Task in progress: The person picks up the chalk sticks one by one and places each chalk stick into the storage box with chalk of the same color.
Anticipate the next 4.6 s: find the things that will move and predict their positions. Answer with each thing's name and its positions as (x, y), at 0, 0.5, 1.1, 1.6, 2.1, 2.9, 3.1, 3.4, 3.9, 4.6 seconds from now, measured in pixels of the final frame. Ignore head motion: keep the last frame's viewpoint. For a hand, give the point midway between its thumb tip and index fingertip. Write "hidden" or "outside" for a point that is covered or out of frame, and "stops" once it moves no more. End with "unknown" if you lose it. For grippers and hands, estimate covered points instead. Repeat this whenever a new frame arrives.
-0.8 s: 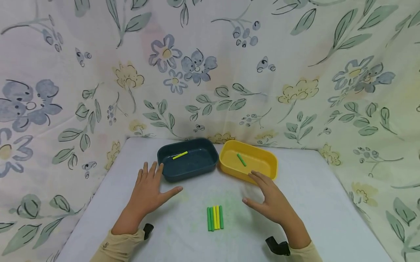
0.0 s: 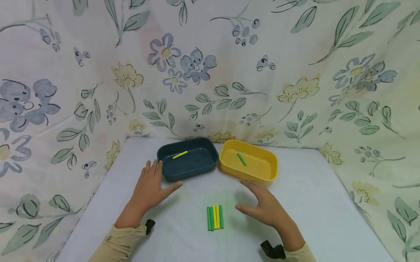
right hand: (237, 195) (229, 202) (223, 210) (219, 216) (216, 218) (216, 218) (216, 216) (216, 212) (217, 213) (217, 217)

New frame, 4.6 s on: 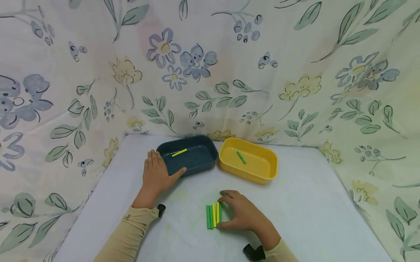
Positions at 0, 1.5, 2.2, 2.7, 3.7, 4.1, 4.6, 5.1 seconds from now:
yellow chalk stick: (218, 213) (202, 182) (199, 161) (199, 156) (190, 162) stops
right hand: (216, 216) (201, 184) (198, 163) (198, 159) (200, 161) (202, 170) (205, 190) (209, 208)

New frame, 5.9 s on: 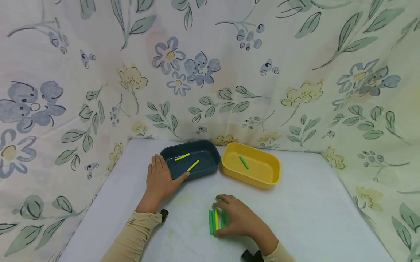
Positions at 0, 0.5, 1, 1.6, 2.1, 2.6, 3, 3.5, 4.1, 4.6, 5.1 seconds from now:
yellow chalk stick: (217, 220) (217, 220) (219, 216) (221, 209) (220, 205) (217, 199) (214, 195) (214, 191) (214, 187) (212, 181) (211, 176)
right hand: (212, 221) (213, 223) (216, 219) (218, 211) (218, 206) (214, 201) (211, 196) (211, 192) (211, 188) (210, 182) (208, 176)

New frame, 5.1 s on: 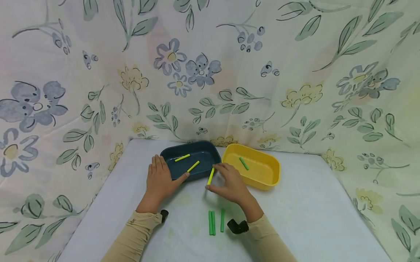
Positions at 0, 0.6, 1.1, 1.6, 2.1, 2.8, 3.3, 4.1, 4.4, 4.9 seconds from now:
yellow chalk stick: (211, 176) (207, 170) (208, 166) (209, 164) (202, 165) stops
right hand: (208, 177) (205, 171) (206, 166) (207, 164) (208, 162) (225, 161) (237, 164) (258, 170) (261, 172) (263, 171)

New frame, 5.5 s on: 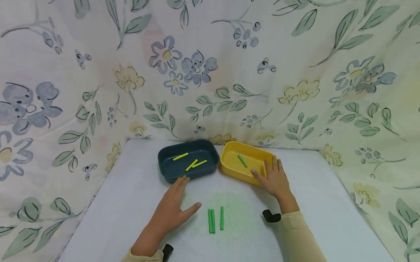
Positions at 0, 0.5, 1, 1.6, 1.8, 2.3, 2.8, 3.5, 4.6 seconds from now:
green chalk stick: (210, 221) (210, 221) (210, 221) (210, 220) (210, 219) (213, 218) (218, 215) (222, 199) (230, 194)
left hand: (194, 192) (206, 207) (211, 217) (212, 222) (213, 223) (215, 220) (219, 217) (224, 201) (231, 195)

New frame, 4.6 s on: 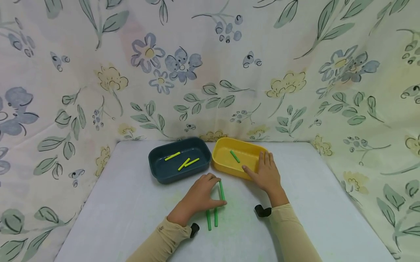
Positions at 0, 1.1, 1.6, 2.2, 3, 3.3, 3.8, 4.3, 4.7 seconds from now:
green chalk stick: (222, 191) (224, 186) (223, 184) (222, 179) (222, 173) (222, 172) (222, 167) (221, 164) (222, 163)
left hand: (223, 193) (225, 188) (225, 185) (224, 180) (224, 175) (223, 173) (223, 169) (223, 166) (223, 164)

